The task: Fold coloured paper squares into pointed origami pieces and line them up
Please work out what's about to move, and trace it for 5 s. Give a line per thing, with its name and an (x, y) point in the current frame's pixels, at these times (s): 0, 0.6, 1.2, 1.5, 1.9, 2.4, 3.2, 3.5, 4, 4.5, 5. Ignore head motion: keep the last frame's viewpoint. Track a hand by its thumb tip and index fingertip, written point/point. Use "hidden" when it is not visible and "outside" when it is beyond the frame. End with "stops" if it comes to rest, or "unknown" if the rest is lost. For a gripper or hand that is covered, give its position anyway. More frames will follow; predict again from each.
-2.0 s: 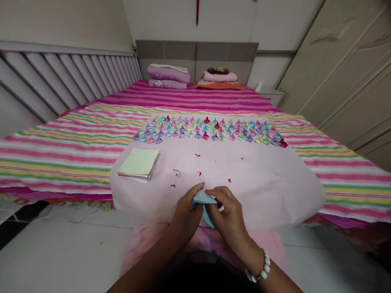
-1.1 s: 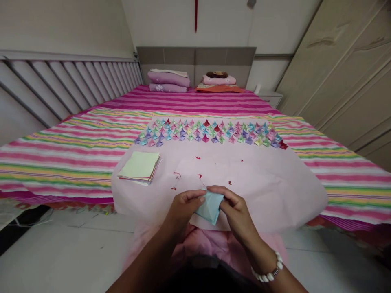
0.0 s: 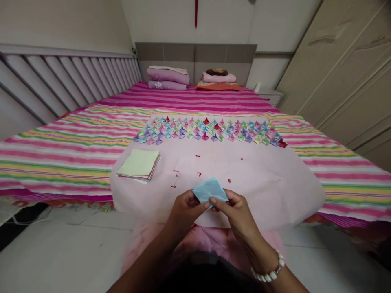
light blue origami paper: (210, 192) (210, 194) (207, 196) (206, 196) (204, 195) (204, 194) (208, 192) (206, 209) (207, 205) (205, 203) (206, 208)
left hand: (212, 203)/(210, 193) (205, 201)/(208, 191) (205, 204)/(205, 189) (206, 203)/(209, 196) (198, 204)/(208, 198) (205, 196)/(187, 173) (204, 193)/(205, 200) (200, 206)/(204, 208) (208, 206)/(214, 221) (202, 204)/(203, 202) (198, 207)/(207, 202)
right hand: (210, 198)/(212, 203) (209, 200)/(208, 201) (206, 204)/(209, 209) (205, 203)/(206, 206) (212, 203)/(206, 199) (204, 202)/(208, 203) (209, 195)/(205, 194) (218, 217)/(213, 179) (211, 202)/(213, 205) (208, 202)/(211, 203) (213, 204)/(210, 203)

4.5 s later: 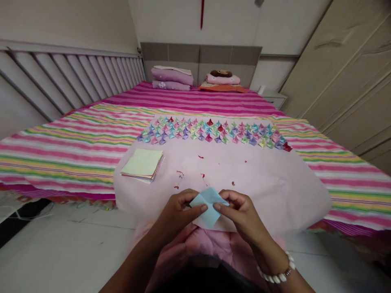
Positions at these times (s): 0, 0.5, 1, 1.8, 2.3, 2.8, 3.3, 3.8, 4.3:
light blue origami paper: (210, 205) (211, 211) (209, 206) (203, 203) (209, 198) (209, 204) (209, 207) (209, 203) (211, 195)
left hand: (207, 206)/(208, 204) (203, 210)/(212, 205) (212, 206)/(207, 187) (212, 208)/(199, 177) (211, 205)/(208, 202) (207, 202)/(211, 196) (205, 204)/(209, 196) (204, 200)/(204, 191) (208, 193)/(200, 193)
right hand: (213, 205)/(216, 206) (218, 207)/(215, 206) (210, 205)/(212, 206) (214, 205)/(211, 198) (215, 197)/(216, 205) (211, 198)/(211, 205) (211, 197)/(210, 204) (211, 196)/(209, 201) (208, 194)/(210, 198)

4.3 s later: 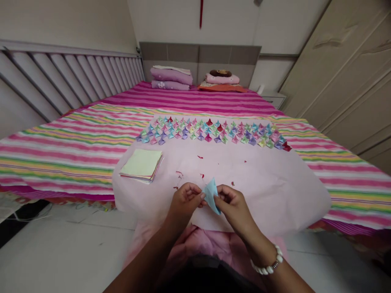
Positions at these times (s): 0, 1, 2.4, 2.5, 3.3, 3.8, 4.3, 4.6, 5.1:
light blue origami paper: (211, 195) (209, 199) (210, 192) (211, 191) (210, 199) (205, 203) (203, 202) (203, 205) (203, 200)
left hand: (208, 193)/(200, 194) (202, 200)/(210, 190) (202, 189)/(195, 186) (204, 189)/(196, 188) (205, 194)/(205, 198) (211, 203)/(207, 194) (207, 186)/(201, 203) (207, 187)/(199, 203) (207, 194)/(201, 177)
right hand: (208, 195)/(210, 199) (215, 195)/(210, 193) (211, 200)/(210, 184) (207, 198)/(208, 189) (205, 200)/(208, 196) (199, 210)/(201, 214) (200, 206)/(201, 218) (207, 199)/(208, 212) (210, 200)/(212, 193)

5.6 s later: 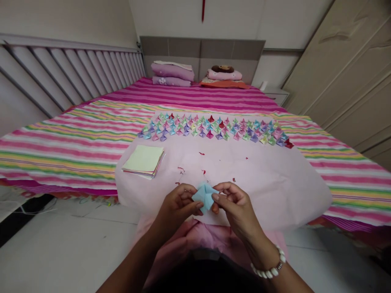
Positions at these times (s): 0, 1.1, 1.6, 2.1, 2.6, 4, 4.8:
light blue origami paper: (205, 197) (203, 201) (203, 198) (205, 197) (207, 190) (214, 132) (215, 136)
left hand: (203, 203)/(196, 196) (201, 200)/(205, 194) (206, 194)/(201, 203) (203, 196)/(205, 195) (206, 190)/(208, 191) (209, 135)/(210, 133) (212, 138)/(214, 133)
right hand: (213, 194)/(214, 190) (205, 199)/(208, 197) (199, 204)/(205, 200) (203, 197)/(208, 196) (209, 190)/(210, 193) (213, 130)/(215, 127) (216, 131)/(217, 131)

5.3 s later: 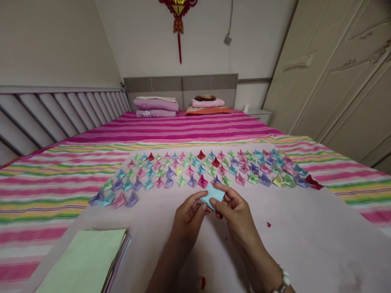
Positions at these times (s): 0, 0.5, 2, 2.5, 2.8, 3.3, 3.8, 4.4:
light blue origami paper: (213, 195) (209, 197) (212, 208) (213, 214) (213, 214) (210, 206) (206, 201) (206, 205)
left hand: (208, 204)/(207, 194) (205, 199)/(206, 203) (206, 203)/(200, 194) (205, 204)/(201, 198) (205, 202)/(202, 196) (207, 206)/(206, 200) (205, 207)/(204, 193) (205, 205)/(207, 202)
right hand: (210, 197)/(213, 184) (206, 201)/(213, 179) (210, 204)/(213, 206) (213, 202)/(220, 210) (210, 202)/(214, 202) (213, 198)/(211, 194) (211, 207)/(210, 194) (209, 204)/(209, 201)

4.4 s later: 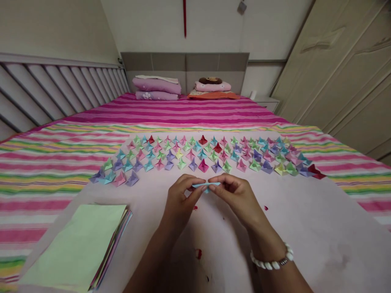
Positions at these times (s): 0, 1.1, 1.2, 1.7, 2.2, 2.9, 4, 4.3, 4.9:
right hand: (209, 185)/(209, 182) (213, 181)/(215, 186) (212, 181)/(214, 186) (212, 178)/(212, 185) (213, 176)/(208, 180) (208, 182)/(207, 179) (211, 186)/(206, 180) (213, 183)/(209, 179) (211, 181)/(206, 177)

